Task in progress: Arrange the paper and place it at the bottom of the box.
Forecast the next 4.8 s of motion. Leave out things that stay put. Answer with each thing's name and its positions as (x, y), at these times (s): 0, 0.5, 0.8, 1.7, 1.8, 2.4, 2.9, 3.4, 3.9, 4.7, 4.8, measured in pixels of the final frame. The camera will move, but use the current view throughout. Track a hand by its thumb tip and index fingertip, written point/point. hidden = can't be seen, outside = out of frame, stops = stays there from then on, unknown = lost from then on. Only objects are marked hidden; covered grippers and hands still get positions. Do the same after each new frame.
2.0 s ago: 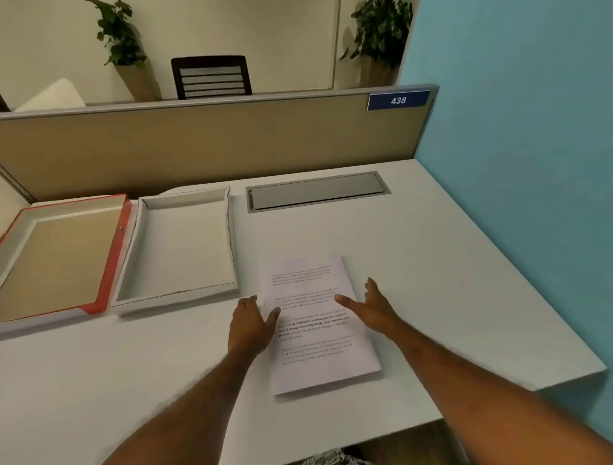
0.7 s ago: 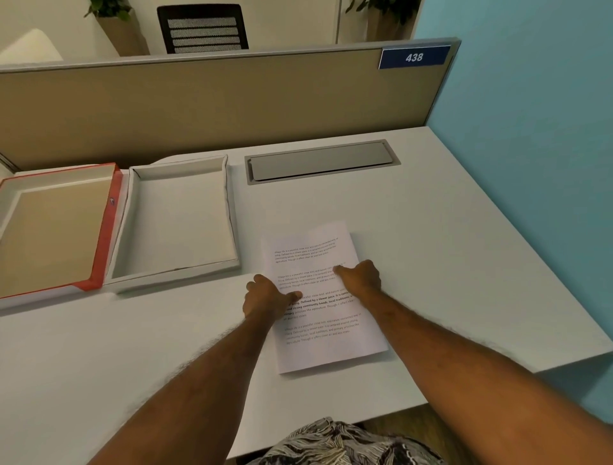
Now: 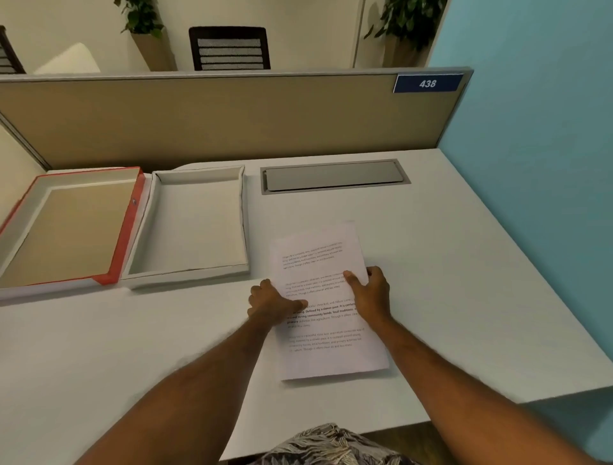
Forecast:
stack of printed paper: (324, 299) (331, 280) (328, 245) (325, 247) (326, 247) (325, 242) (320, 236) (303, 222) (261, 244) (185, 205) (185, 209)
left hand: (308, 303)/(272, 288) (304, 269)/(280, 251) (293, 243)/(282, 225) (275, 204)/(279, 203) (291, 232)/(281, 219) (290, 246)/(277, 229) (285, 259)/(279, 250) (263, 231)/(257, 236) (220, 246)/(217, 254) (152, 207)/(149, 218) (155, 211)/(150, 221)
right hand: (348, 273)/(359, 274) (365, 256)/(371, 252) (362, 237)/(373, 227) (378, 204)/(377, 202) (362, 230)/(373, 218) (353, 245)/(369, 228) (349, 256)/(355, 245) (338, 229)/(341, 229) (296, 245)/(299, 246) (217, 203)/(227, 207) (216, 207)/(226, 210)

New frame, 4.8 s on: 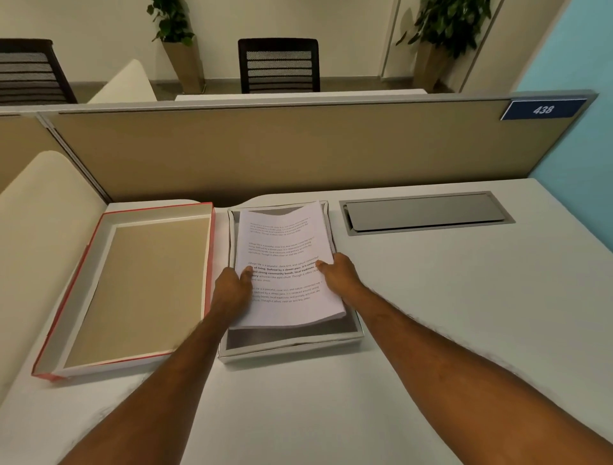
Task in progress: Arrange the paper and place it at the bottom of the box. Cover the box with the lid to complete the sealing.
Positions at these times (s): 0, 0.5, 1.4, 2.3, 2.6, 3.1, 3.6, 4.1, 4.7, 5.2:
stack of printed paper: (284, 265) (286, 273) (285, 273) (267, 298) stops
red-edged box lid: (136, 286) (136, 286) (136, 286) (136, 286) (136, 286) (146, 281) (139, 282) (156, 249) (190, 245) (219, 226)
left hand: (249, 265)/(241, 276) (255, 281)/(247, 289) (257, 283)/(247, 283) (176, 314)/(143, 291) (128, 337)/(89, 322) (117, 357)/(25, 375) (86, 333)/(1, 349) (131, 318)/(62, 297) (100, 323)/(106, 304) (151, 309)/(153, 293)
right hand: (318, 261)/(323, 262) (319, 272)/(326, 271) (306, 277)/(321, 258) (238, 285)/(248, 241) (177, 319)/(188, 269) (162, 345)/(210, 297) (167, 345)/(192, 305) (145, 262)/(160, 273) (141, 234)/(159, 222) (242, 205)/(238, 202)

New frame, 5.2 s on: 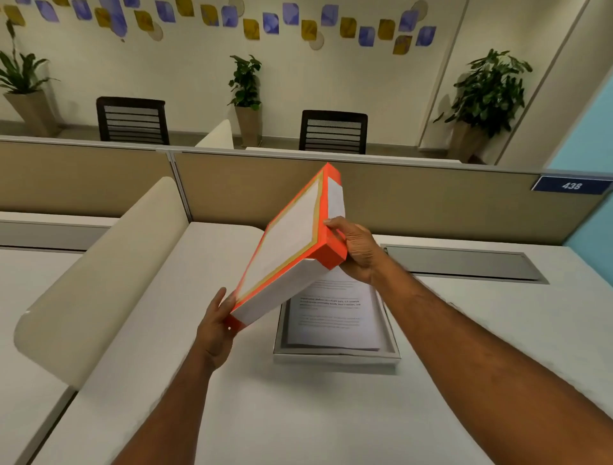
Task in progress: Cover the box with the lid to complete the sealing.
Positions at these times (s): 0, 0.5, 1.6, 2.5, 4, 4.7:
red-edged box lid: (287, 245) (322, 249) (335, 289) (333, 299) (335, 307) (332, 302)
left hand: (233, 299)/(231, 289) (267, 272)/(268, 262) (292, 323)/(280, 302) (293, 342)/(281, 319) (328, 300)/(316, 281) (325, 320)/(312, 296)
right hand: (326, 223)/(318, 223) (383, 248)/(372, 247) (379, 316)/(383, 300) (373, 335)/(391, 315) (358, 298)/(372, 279) (359, 317)/(378, 294)

